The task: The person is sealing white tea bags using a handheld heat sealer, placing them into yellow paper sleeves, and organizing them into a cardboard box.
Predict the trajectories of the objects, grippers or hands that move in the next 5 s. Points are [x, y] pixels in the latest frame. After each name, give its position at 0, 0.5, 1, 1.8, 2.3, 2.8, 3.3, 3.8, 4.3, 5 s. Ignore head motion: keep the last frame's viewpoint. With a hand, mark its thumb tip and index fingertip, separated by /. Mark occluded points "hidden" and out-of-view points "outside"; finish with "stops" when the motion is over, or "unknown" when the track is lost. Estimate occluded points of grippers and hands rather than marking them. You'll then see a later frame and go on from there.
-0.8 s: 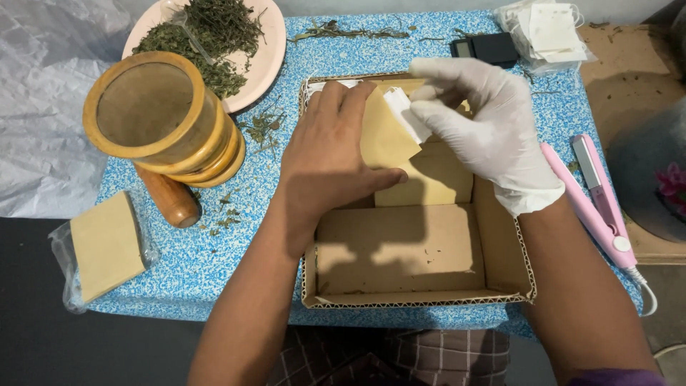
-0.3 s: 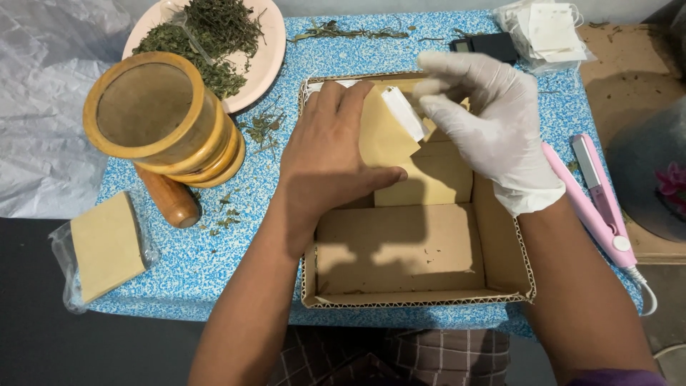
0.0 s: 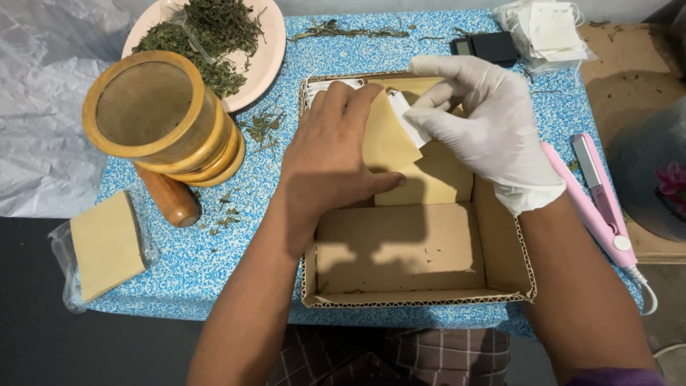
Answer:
yellow paper sleeve: [385, 137] [385, 136] [391, 132] [389, 129] [392, 143] [391, 140] [387, 134] [383, 144] [389, 151] [403, 162]
left hand: [401, 184]/[378, 91] [406, 183]/[382, 89] [394, 181]/[383, 88] [404, 182]/[378, 87] [402, 190]/[387, 102] [403, 184]/[377, 91] [403, 178]/[375, 83] [407, 155]/[386, 108] [394, 143]/[371, 131] [395, 164]/[396, 141]
right hand: [409, 112]/[413, 65] [395, 142]/[402, 53] [405, 133]/[404, 49] [401, 128]/[420, 37] [409, 113]/[422, 35] [409, 122]/[409, 52] [407, 127]/[406, 55] [410, 125]/[404, 53] [406, 125]/[409, 49] [421, 135]/[397, 104]

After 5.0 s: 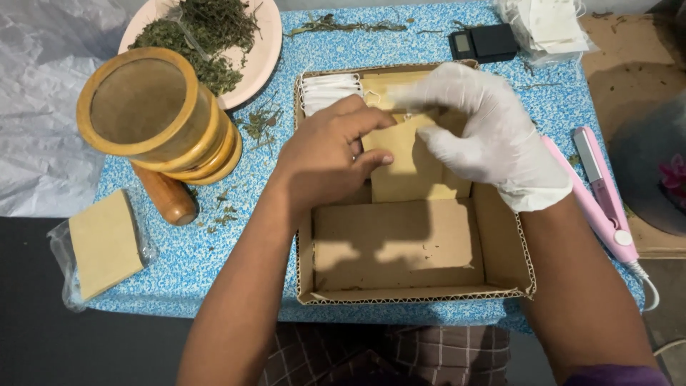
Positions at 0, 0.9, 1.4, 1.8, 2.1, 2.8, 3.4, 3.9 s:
left hand: [393, 158]/[394, 135] [381, 144]/[387, 116] [371, 144]/[390, 127] [406, 167]/[389, 139] [403, 174]/[379, 154] [396, 172]/[386, 116] [405, 123]/[407, 83] [566, 168]/[572, 98]
right hand: [419, 129]/[394, 97] [417, 129]/[417, 107] [423, 144]/[409, 83] [423, 147]/[409, 121] [424, 149]/[409, 127] [430, 150]/[420, 111] [448, 146]/[434, 106] [587, 138]/[572, 109]

